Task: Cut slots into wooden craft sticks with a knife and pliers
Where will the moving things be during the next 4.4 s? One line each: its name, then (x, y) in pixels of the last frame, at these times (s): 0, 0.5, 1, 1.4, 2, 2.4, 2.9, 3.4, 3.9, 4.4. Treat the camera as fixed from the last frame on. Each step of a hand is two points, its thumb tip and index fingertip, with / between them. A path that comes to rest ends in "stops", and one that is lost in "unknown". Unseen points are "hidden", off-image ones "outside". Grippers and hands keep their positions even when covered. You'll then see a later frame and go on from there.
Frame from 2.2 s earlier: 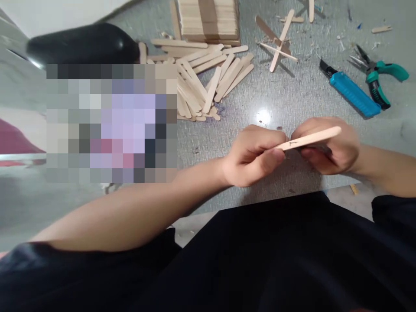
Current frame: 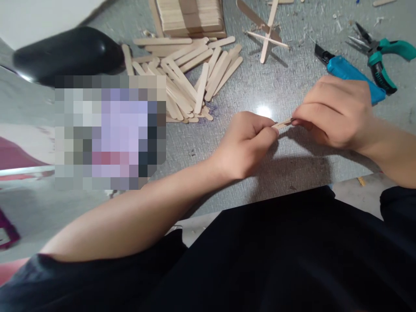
wooden craft stick with a slot: (282, 125) (283, 129) (282, 130) (280, 137) (278, 138) (278, 138) (277, 136) (278, 135) (278, 128) (284, 119)
left hand: (280, 131)/(251, 145) (282, 132)/(254, 148) (280, 128)/(254, 147) (273, 144)/(256, 159) (271, 141)/(253, 157) (274, 140)/(255, 156) (271, 140)/(256, 152) (271, 139)/(255, 152) (273, 135)/(258, 151) (290, 127)/(270, 155)

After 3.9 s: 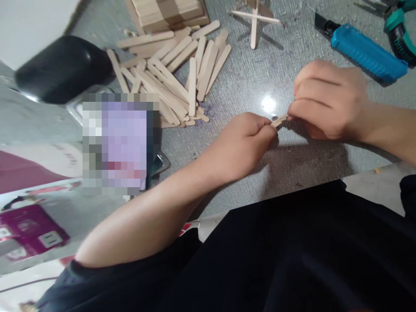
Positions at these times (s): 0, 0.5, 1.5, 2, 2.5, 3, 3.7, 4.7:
wooden craft stick with a slot: (279, 122) (283, 112) (287, 122) (287, 125) (293, 137) (298, 150) (294, 147) (277, 119)
left hand: (274, 130)/(259, 150) (289, 122)/(272, 153) (303, 135)/(276, 160) (299, 138)/(274, 163) (295, 147)/(269, 168) (292, 153)/(266, 172) (311, 163)/(269, 165) (293, 112)/(257, 145)
right hand: (288, 116)/(294, 112) (298, 124)/(299, 111) (305, 120)/(294, 111) (289, 133)/(299, 128) (292, 142)/(303, 143) (301, 154)/(299, 154) (299, 149)/(296, 148) (278, 134)/(297, 135)

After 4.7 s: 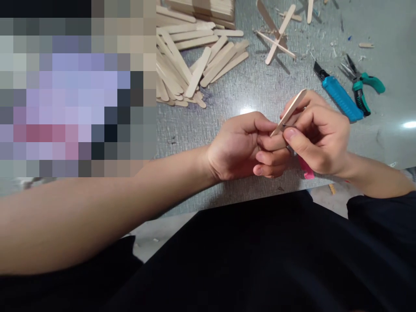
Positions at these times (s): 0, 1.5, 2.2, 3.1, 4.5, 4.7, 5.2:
wooden craft stick with a slot: (281, 124) (290, 128) (289, 130) (286, 127) (287, 123) (274, 109) (284, 117)
pink folding knife: (302, 162) (307, 164) (308, 169) (306, 169) (301, 142) (302, 141) (301, 112)
left hand: (296, 121)/(257, 142) (306, 135)/(264, 161) (302, 139)/(261, 159) (296, 130)/(256, 157) (294, 137)/(266, 157) (290, 124)/(252, 144) (287, 136)/(259, 150)
right hand: (281, 135)/(291, 142) (285, 136)/(301, 144) (287, 140)/(300, 149) (284, 140)/(298, 148) (292, 111)/(301, 120) (301, 106)/(303, 112) (300, 112)/(303, 121)

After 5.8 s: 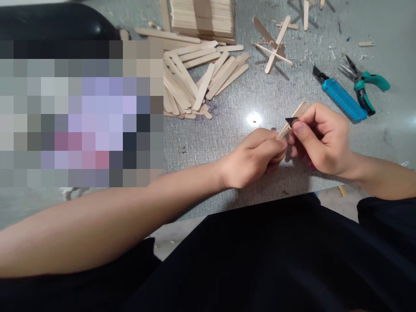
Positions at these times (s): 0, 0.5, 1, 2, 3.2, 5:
wooden craft stick with a slot: (285, 130) (285, 129) (283, 127) (282, 124) (292, 135) (295, 152)
pink folding knife: (299, 134) (304, 153) (297, 123) (292, 127) hidden hidden
left hand: (290, 146)/(267, 163) (289, 145)/(273, 165) (292, 140)/(268, 160) (295, 145)/(268, 152) (293, 147)/(270, 165) (295, 167)/(267, 176)
right hand: (279, 134)/(300, 137) (281, 130)/(298, 136) (293, 125)/(292, 134) (287, 131)/(283, 138) (293, 141)/(293, 145) unknown

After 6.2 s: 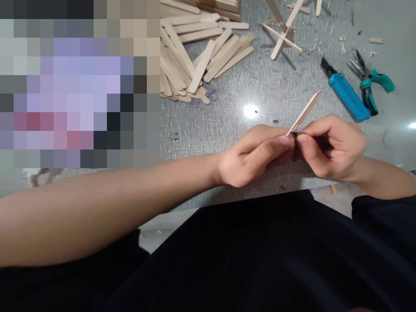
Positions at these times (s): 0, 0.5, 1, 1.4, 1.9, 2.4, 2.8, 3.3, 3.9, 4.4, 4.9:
wooden craft stick with a slot: (293, 128) (291, 125) (287, 125) (286, 127) (286, 125) (294, 117) (296, 128) (296, 133) (295, 134) (292, 126) (273, 89)
pink folding knife: (299, 134) (297, 132) (291, 133) (291, 133) (293, 132) (305, 112) (327, 150) (329, 153) (333, 156) (322, 133) (318, 124)
left hand: (307, 143)/(273, 169) (299, 135)/(273, 166) (290, 135)/(271, 164) (288, 138)/(267, 157) (290, 136)/(268, 156) (310, 128)/(293, 150) (305, 135)/(269, 152) (302, 139)/(270, 154) (294, 138)/(266, 152) (292, 130)/(271, 151) (277, 96)/(277, 125)
right hand: (295, 140)/(296, 150) (293, 136)/(290, 143) (293, 137)/(293, 141) (295, 137)/(296, 145) (294, 131)/(296, 142) (306, 113)/(301, 123) (294, 129)/(295, 137) (291, 140)/(300, 141) (293, 140)/(302, 143) (305, 99)/(308, 113) (316, 111)/(308, 102)

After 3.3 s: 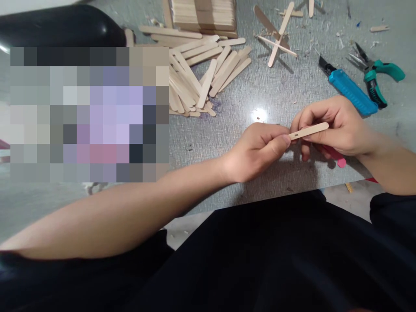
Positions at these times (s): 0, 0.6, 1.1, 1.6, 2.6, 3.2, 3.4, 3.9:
wooden craft stick with a slot: (296, 135) (295, 136) (292, 128) (268, 96) (273, 104) (289, 129) (290, 134) (295, 145)
pink folding knife: (330, 153) (336, 155) (323, 133) (319, 124) (312, 108) hidden hidden hidden
left hand: (302, 140)/(273, 157) (294, 139)/(268, 155) (292, 132)/(273, 154) (272, 102)/(278, 129) (272, 102)/(267, 125) (282, 124)/(278, 145) (294, 134)/(280, 147) (304, 151)/(281, 157)
right hand: (290, 143)/(301, 142) (294, 141)/(303, 144) (302, 101)/(307, 113) (314, 111)/(307, 103) (306, 110)/(302, 107) (296, 134)/(298, 137) (293, 138)/(302, 140) (284, 141)/(315, 138)

